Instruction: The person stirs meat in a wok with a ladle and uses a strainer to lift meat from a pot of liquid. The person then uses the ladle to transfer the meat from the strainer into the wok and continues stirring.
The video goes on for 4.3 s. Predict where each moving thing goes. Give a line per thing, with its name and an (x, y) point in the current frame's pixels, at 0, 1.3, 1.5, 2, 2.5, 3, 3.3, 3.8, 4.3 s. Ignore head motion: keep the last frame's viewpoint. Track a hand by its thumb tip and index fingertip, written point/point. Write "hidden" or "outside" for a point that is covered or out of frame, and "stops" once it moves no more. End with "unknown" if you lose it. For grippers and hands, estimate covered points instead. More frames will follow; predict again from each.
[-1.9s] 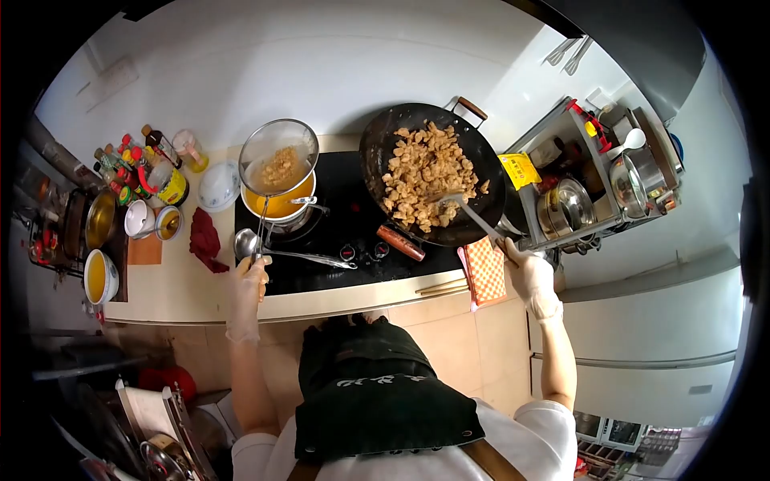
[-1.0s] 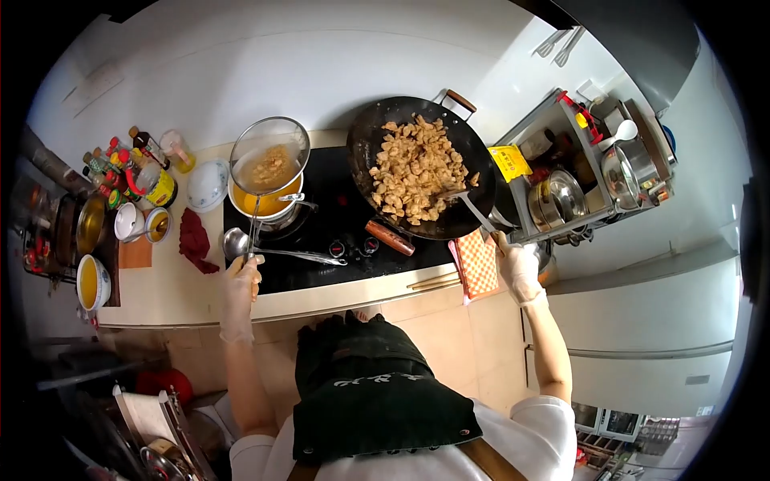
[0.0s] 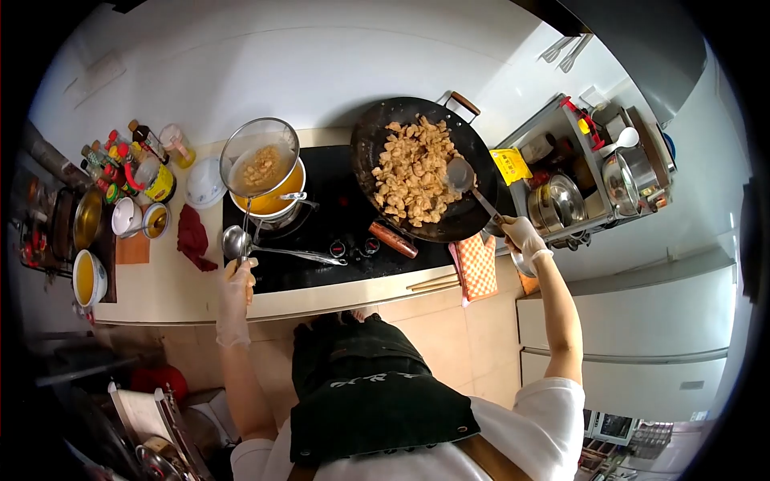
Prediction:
metal wok spatula (ladle) with wooden handle: (485, 203) (482, 196) (470, 203) (470, 199) (464, 180) (438, 189) (441, 216) (430, 217) (438, 226)
right hand: (502, 224)/(495, 219) (505, 215)/(497, 213) (486, 218)/(482, 217) (489, 213)/(482, 210) (492, 215)/(487, 193) (468, 223)/(461, 207) (480, 252)/(468, 231) (472, 255)/(457, 232) (476, 265)/(464, 245)

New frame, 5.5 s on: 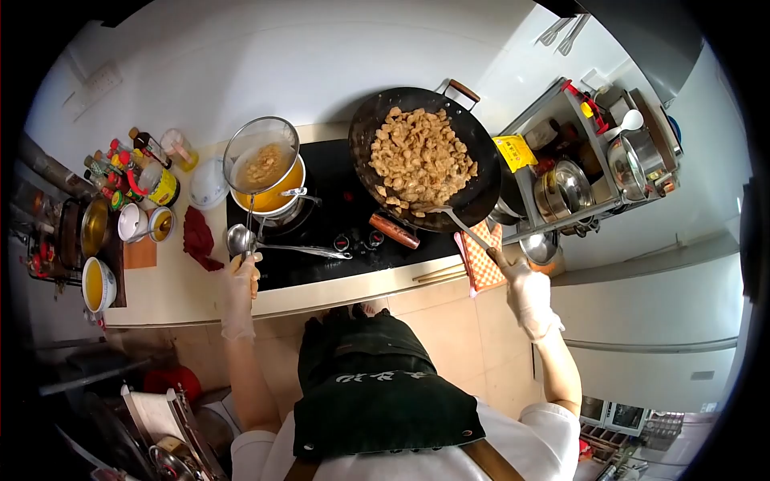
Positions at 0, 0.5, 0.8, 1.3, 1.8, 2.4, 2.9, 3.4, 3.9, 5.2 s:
wire mesh strainer with wooden handle: (260, 162) (265, 160) (271, 157) (269, 158) (270, 160) (280, 156) (277, 153) (281, 153) (269, 165) (258, 154)
metal wok spatula (ladle) with wooden handle: (466, 228) (469, 222) (473, 219) (475, 200) (467, 176) (478, 182) (472, 186) (477, 189) (500, 161) (443, 194)
left hand: (250, 257)/(259, 259) (252, 254)/(262, 256) (254, 251)/(265, 254) (254, 251)/(265, 254) (255, 251)/(265, 256) (262, 249)/(273, 253) (262, 245)/(271, 249) (264, 247)/(275, 250) (258, 260)/(268, 263) (249, 246)/(259, 250)
right hand: (513, 274)/(497, 249) (506, 271)/(496, 247) (510, 264)/(498, 240) (506, 243)/(497, 218) (497, 217)/(486, 195) (494, 218)/(488, 198) (495, 220)/(489, 203) (500, 220)/(493, 202) (518, 184)/(512, 179) (485, 231)/(472, 210)

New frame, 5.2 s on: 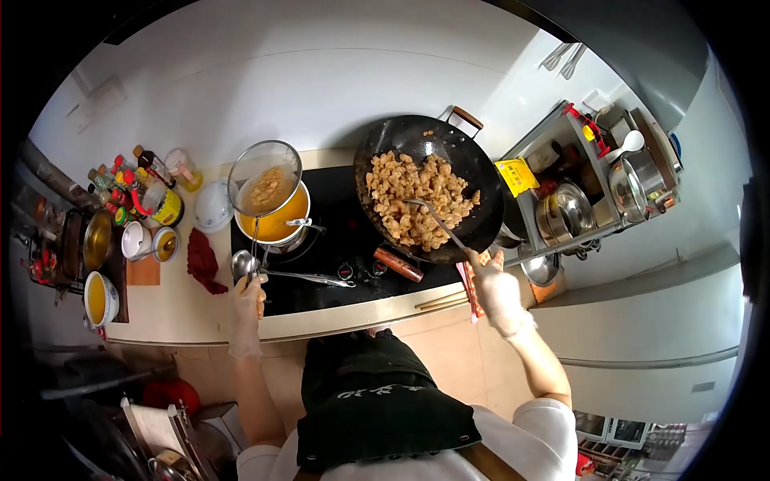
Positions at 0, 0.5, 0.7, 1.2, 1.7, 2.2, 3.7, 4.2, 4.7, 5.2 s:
wire mesh strainer with wooden handle: (263, 185) (264, 182) (268, 182) (268, 190) (258, 194) (258, 194) (267, 192) (255, 204) (260, 197) (252, 193)
metal wok spatula (ladle) with wooden handle: (446, 228) (450, 200) (452, 202) (436, 196) (460, 225) (456, 250) (459, 216) (457, 230) (463, 189) (475, 230)
left hand: (255, 277)/(265, 281) (253, 276)/(262, 279) (258, 276)/(268, 279) (260, 283)/(266, 283) (254, 288)/(261, 287) (261, 289)/(261, 297) (260, 288)/(269, 289) (255, 295)/(263, 297) (257, 294)/(266, 295) (255, 287)/(258, 291)
right hand: (487, 265)/(474, 244) (476, 239)/(471, 222) (479, 237)/(471, 216) (472, 229)/(458, 207) (498, 261)/(489, 246) (501, 286)/(481, 263) (489, 240)/(483, 225) (505, 204)/(483, 195) (494, 205)/(497, 204) (498, 261)/(496, 249)

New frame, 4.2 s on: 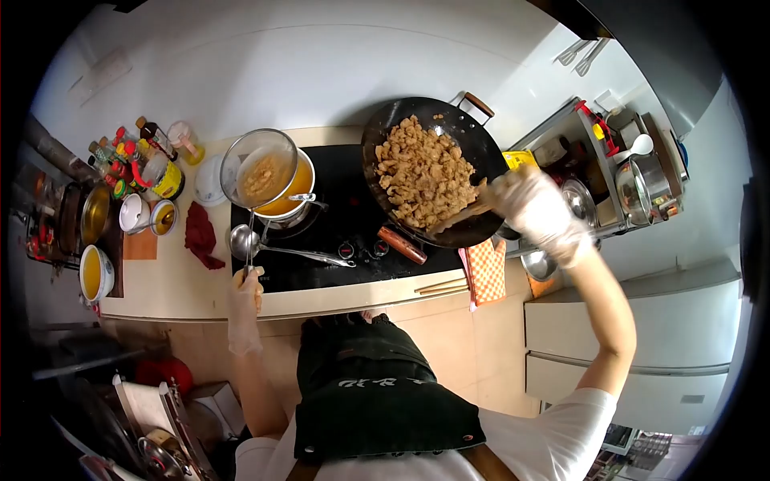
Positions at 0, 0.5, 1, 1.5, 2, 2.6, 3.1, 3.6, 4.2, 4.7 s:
wire mesh strainer with wooden handle: (259, 176) (264, 169) (256, 164) (260, 163) (263, 153) (254, 157) (250, 157) (265, 156) stops
metal wok spatula (ladle) with wooden handle: (467, 213) (472, 174) (482, 217) (469, 185) (494, 242) (463, 161) (492, 180) (498, 186) (529, 178) (507, 197)
left hand: (253, 270)/(261, 273) (255, 269)/(264, 270) (253, 261)/(257, 266) (254, 260)/(261, 262) (254, 251)/(263, 254) (246, 253)/(258, 257) (246, 253)/(255, 256) (254, 253)/(263, 256) stops
right hand: (517, 190)/(495, 179) (503, 192)/(505, 192) (503, 249)/(501, 237) (477, 215)/(476, 205) (532, 288)/(529, 263) (474, 194)/(479, 182) (529, 216)/(516, 212) (532, 210)/(531, 200) (558, 177)/(558, 179) (534, 213)/(532, 213)

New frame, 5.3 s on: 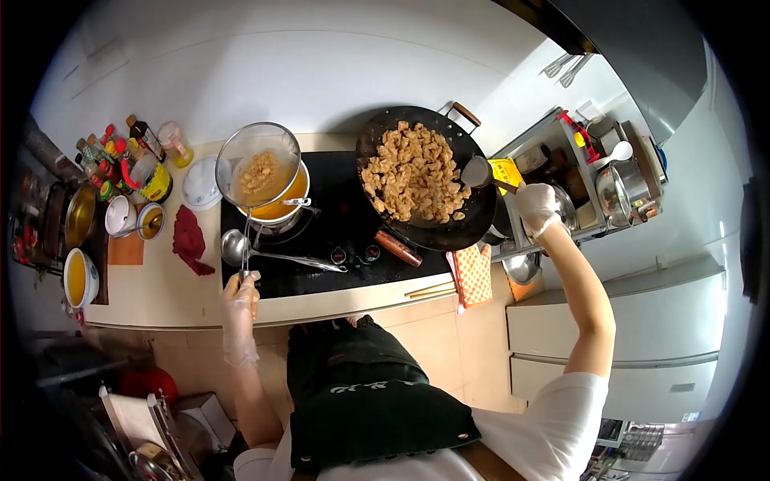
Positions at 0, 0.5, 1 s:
metal wok spatula (ladle) with wooden handle: (500, 184) (490, 193) (483, 201)
right hand: (522, 195)/(523, 196) (505, 208)/(507, 209) (504, 215)/(503, 215)

